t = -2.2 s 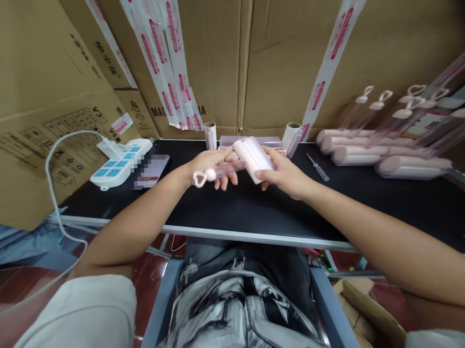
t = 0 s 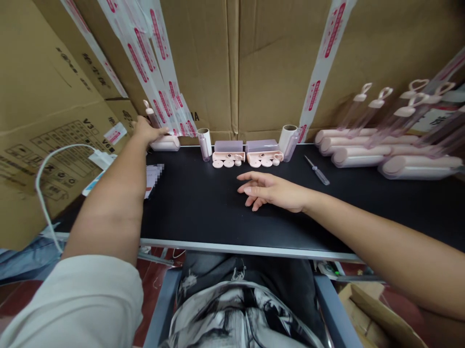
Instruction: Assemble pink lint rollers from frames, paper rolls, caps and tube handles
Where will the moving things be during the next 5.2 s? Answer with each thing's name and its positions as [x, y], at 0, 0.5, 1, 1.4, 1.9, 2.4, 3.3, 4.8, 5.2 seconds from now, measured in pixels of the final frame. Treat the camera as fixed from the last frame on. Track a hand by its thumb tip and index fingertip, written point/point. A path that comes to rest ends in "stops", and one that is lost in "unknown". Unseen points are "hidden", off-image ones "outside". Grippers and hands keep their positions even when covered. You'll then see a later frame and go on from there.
translucent purple tube handle: [204, 148] [204, 148] [198, 148] [222, 147] [233, 162] [239, 162] [230, 187] [233, 196] [234, 187]
pink heart-loop cap: [238, 161] [238, 161] [238, 161] [262, 145] [261, 165] [267, 158] [243, 186] [238, 197] [245, 181]
right hand: [241, 192]/[237, 181] [249, 177]/[246, 178] [236, 156]/[240, 159] [253, 146]/[265, 151] [260, 164]/[270, 168] [264, 162]/[270, 155] [242, 189]/[241, 186] [239, 198]/[251, 203] [240, 180]/[249, 187]

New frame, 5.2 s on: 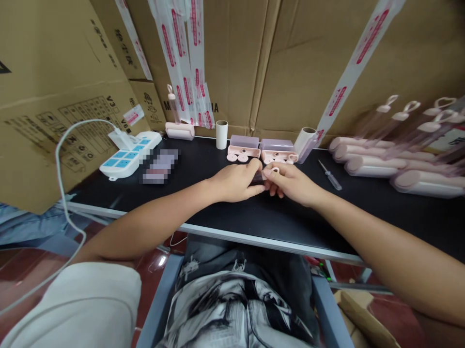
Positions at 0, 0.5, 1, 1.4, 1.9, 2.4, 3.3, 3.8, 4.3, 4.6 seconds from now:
translucent purple tube handle: [258, 177] [258, 181] [250, 189] stops
pink heart-loop cap: [272, 171] [269, 183] [276, 191] stops
round pink end cap: [232, 157] [232, 157] [231, 157] [231, 158] [230, 167] [224, 115] [222, 119] [289, 143] hidden hidden
white paper roll: [222, 134] [222, 134] [222, 134] [222, 134] [222, 134] [222, 134] [225, 131] [295, 163] [300, 168] [298, 157]
left hand: [261, 188]/[257, 174] [251, 187]/[251, 183] [229, 155]/[230, 152] [232, 164]/[230, 158] [231, 171]/[225, 168] [225, 118]/[222, 116] [223, 126]/[220, 117] [290, 141]/[282, 126] [244, 168]/[249, 163] [242, 166]/[244, 161]
right hand: [260, 173]/[264, 181] [262, 185]/[263, 185] [264, 181]/[262, 179] [265, 177]/[263, 177] [264, 179]/[263, 178] [263, 181]/[261, 179] [264, 178]/[261, 177] [282, 168]/[283, 133] [290, 168]/[286, 140] [291, 150]/[290, 131]

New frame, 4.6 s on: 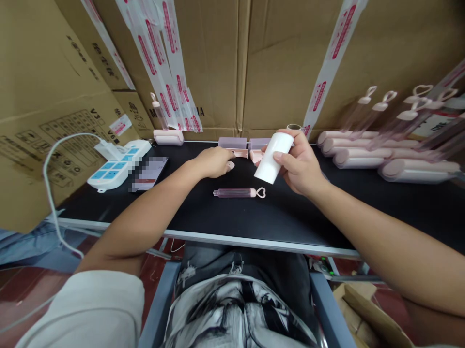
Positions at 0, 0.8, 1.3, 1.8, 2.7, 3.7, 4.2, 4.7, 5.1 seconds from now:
round pink end cap: [231, 164] [268, 155] [266, 140] hidden hidden hidden hidden hidden hidden
white paper roll: [273, 158] [278, 149] [265, 150] [269, 154] [277, 143] [269, 155] [274, 162] [262, 177] [265, 174]
pink roller frame: [240, 153] [240, 153] [240, 153] [240, 153] [235, 156] [259, 130] [261, 144] [257, 163] [269, 158]
left hand: [231, 168]/[233, 163] [264, 167]/[271, 152] [266, 168]/[270, 139] [249, 143]/[247, 134] [230, 159]/[225, 159] [257, 139]/[248, 151] [263, 159]/[264, 143] [263, 169]/[275, 157] [274, 164]/[277, 150]
right hand: [271, 150]/[272, 131] [289, 125]/[282, 144] [280, 134]/[254, 166] [276, 140]/[262, 152] [304, 119]/[272, 142] [290, 126]/[253, 161] [285, 137]/[259, 150] [281, 136]/[245, 168] [283, 135]/[248, 164]

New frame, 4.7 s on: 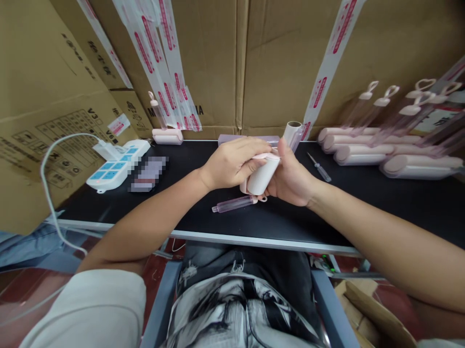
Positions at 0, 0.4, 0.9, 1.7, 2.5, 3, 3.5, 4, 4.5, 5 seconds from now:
translucent purple tube handle: [232, 204] [232, 204] [232, 204] [232, 204] [232, 204] [257, 162] [257, 163] [257, 161] [256, 164] [284, 142]
pink heart-loop cap: [259, 198] [259, 198] [259, 198] [259, 198] [259, 198] [271, 194] [271, 195] [271, 198] [270, 201] [286, 178]
white paper roll: [263, 175] [266, 172] [260, 176] [255, 168] [239, 116] [243, 121] [248, 123] [248, 128] [251, 133] [289, 98]
pink roller frame: [257, 160] [271, 156] [263, 161] [255, 154] [241, 130] [247, 133] [252, 135] [256, 139] [258, 146] [288, 116]
translucent purple roller cover: [227, 139] [227, 139] [227, 139] [227, 139] [227, 139] [227, 139] hidden hidden hidden [237, 143]
left hand: [264, 167]/[276, 155] [275, 162]/[277, 147] [270, 172]/[282, 152] [277, 177]/[275, 134] [229, 108]/[227, 123] [230, 109]/[235, 125] [236, 110]/[240, 125] [256, 132]/[244, 127] [260, 139]/[247, 132] [234, 137]/[237, 130]
right hand: [282, 133]/[246, 167] [284, 133]/[249, 163] [274, 142]/[244, 167] [272, 145]/[240, 155] [242, 201]/[232, 183] [260, 163]/[256, 165] [260, 159]/[255, 163] [259, 162]/[251, 159] [257, 164]/[253, 166] [282, 135]/[279, 133]

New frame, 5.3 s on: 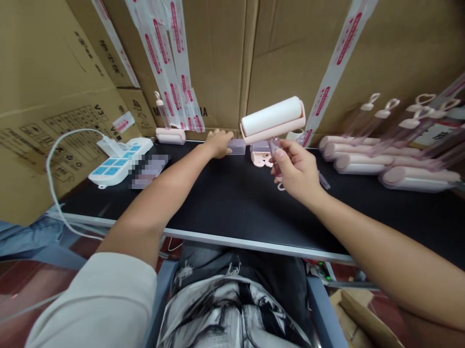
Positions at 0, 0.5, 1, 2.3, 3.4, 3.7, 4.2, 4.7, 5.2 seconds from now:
translucent purple tube handle: [275, 153] [259, 165] [258, 167] hidden [191, 117] stops
pink heart-loop cap: [281, 186] hidden hidden hidden [188, 99] stops
white paper roll: [271, 116] [243, 144] [243, 146] hidden hidden hidden hidden hidden hidden
pink roller frame: [275, 130] [251, 154] [251, 155] hidden [195, 133] stops
translucent purple roller cover: [235, 147] [233, 130] [242, 139] hidden [194, 141] stops
translucent purple tube handle: [295, 149] [295, 149] [295, 149] [295, 149] [297, 150] [297, 150] [301, 148] [277, 149] [272, 149]
pink heart-loop cap: hidden hidden hidden hidden [282, 162] [281, 161] [285, 164] [238, 157] [240, 157]
left hand: [232, 152]/[232, 139] [234, 134]/[230, 133] [243, 151]/[241, 143] unknown
right hand: [273, 149]/[269, 144] [258, 167]/[252, 162] [256, 169]/[252, 166] [259, 155]/[252, 162] [285, 146]/[282, 145] [295, 137]/[303, 129] [298, 136]/[304, 135] [297, 133]/[305, 142] [293, 136]/[301, 142]

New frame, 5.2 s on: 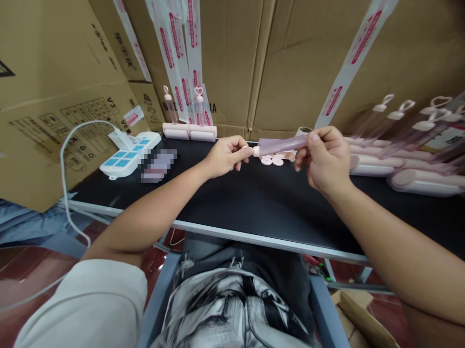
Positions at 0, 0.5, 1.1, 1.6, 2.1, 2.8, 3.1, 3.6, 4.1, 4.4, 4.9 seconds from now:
translucent purple tube handle: [284, 146] [274, 156] [277, 153] [268, 161] [266, 176] [265, 179] [266, 180] [266, 180] [267, 177] [267, 180] [257, 179]
pink heart-loop cap: [254, 152] [245, 147] [244, 149] [245, 158] [249, 172] [251, 177] [253, 177] [253, 176] [254, 175] [252, 175] [250, 177]
left hand: [260, 149]/[246, 154] [250, 149]/[250, 145] [247, 150]/[248, 146] [255, 165]/[253, 159] [257, 179]/[252, 179] [256, 184]/[251, 182] [256, 185]/[254, 182] [257, 183]/[252, 181] [258, 179]/[251, 181] [261, 183]/[249, 183] [245, 181]/[243, 181]
right hand: [307, 133]/[313, 141] [286, 151]/[291, 142] [282, 151]/[292, 151] [272, 166]/[274, 161] [262, 183]/[256, 175] [259, 185]/[257, 179] [259, 186]/[261, 185] [259, 186]/[260, 184] [262, 182]/[259, 175] [262, 183]/[255, 175] [255, 185]/[253, 176]

